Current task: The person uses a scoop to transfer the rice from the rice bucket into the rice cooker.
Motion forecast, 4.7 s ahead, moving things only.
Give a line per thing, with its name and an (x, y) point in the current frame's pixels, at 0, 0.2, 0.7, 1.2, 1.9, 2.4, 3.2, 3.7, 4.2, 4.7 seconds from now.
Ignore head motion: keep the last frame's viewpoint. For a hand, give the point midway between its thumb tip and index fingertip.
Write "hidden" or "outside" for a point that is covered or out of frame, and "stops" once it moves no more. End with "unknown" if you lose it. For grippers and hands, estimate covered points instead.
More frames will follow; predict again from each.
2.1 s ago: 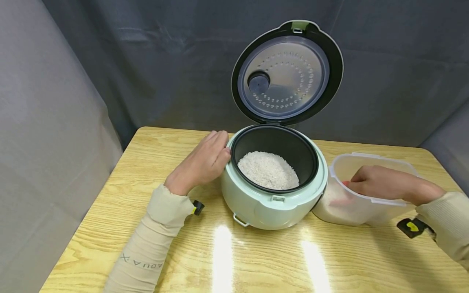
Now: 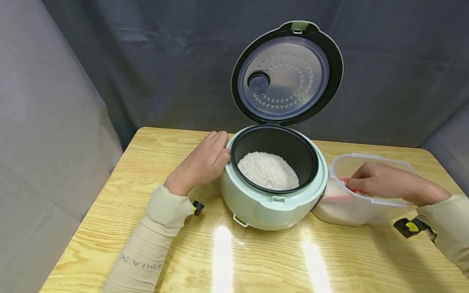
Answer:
red plastic rice scoop: (341, 190) (341, 189) (343, 187) (346, 183) (353, 180) (359, 175) (372, 170) (366, 163) (345, 156) (332, 150)
right hand: (358, 188) (359, 188) (362, 186) (361, 186) (372, 184) (378, 179) (393, 179) (387, 173) (370, 166) (357, 157)

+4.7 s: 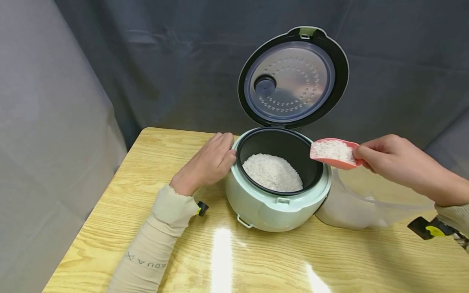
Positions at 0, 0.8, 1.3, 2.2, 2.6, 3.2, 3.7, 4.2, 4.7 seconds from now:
red plastic rice scoop: (336, 153) (334, 151) (334, 151) (323, 141) (319, 141) (330, 141) (352, 145) (378, 152) (390, 161)
right hand: (361, 160) (356, 156) (355, 154) (353, 144) (346, 147) (364, 147) (389, 151) (415, 158) (416, 165)

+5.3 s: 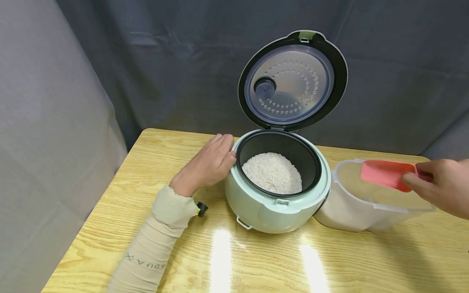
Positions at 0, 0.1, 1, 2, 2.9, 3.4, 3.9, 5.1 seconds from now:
red plastic rice scoop: (388, 175) (386, 178) (363, 187) (352, 196) (349, 199) stops
right hand: (414, 179) (414, 181) (386, 186) (368, 196) (363, 198) unknown

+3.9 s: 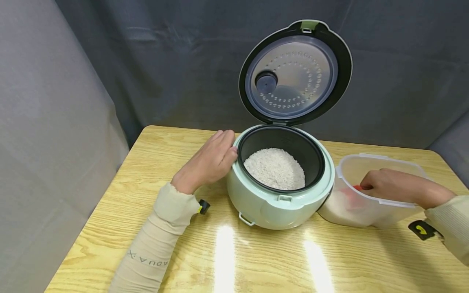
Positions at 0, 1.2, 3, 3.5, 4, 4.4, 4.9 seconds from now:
red plastic rice scoop: (353, 196) (354, 196) hidden hidden (345, 195) (345, 191) (354, 185)

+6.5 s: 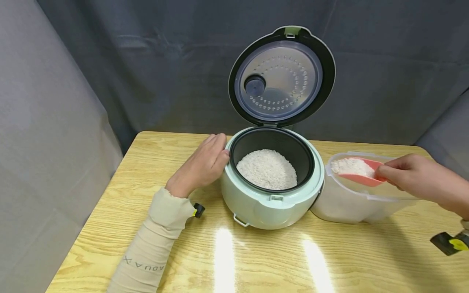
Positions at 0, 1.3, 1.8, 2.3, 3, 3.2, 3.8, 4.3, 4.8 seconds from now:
red plastic rice scoop: (358, 171) (346, 158) (332, 155) (329, 155) (329, 153) (328, 153) (324, 150) (321, 144) (338, 142)
right hand: (381, 177) (372, 167) (353, 160) (349, 160) (353, 158) (352, 157) (352, 151) (352, 144) (368, 144)

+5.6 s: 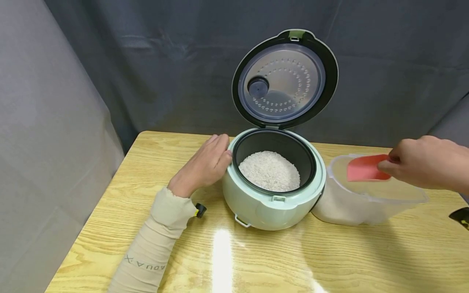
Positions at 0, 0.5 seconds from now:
red plastic rice scoop: (369, 168) (365, 184)
right hand: (394, 171) (386, 183)

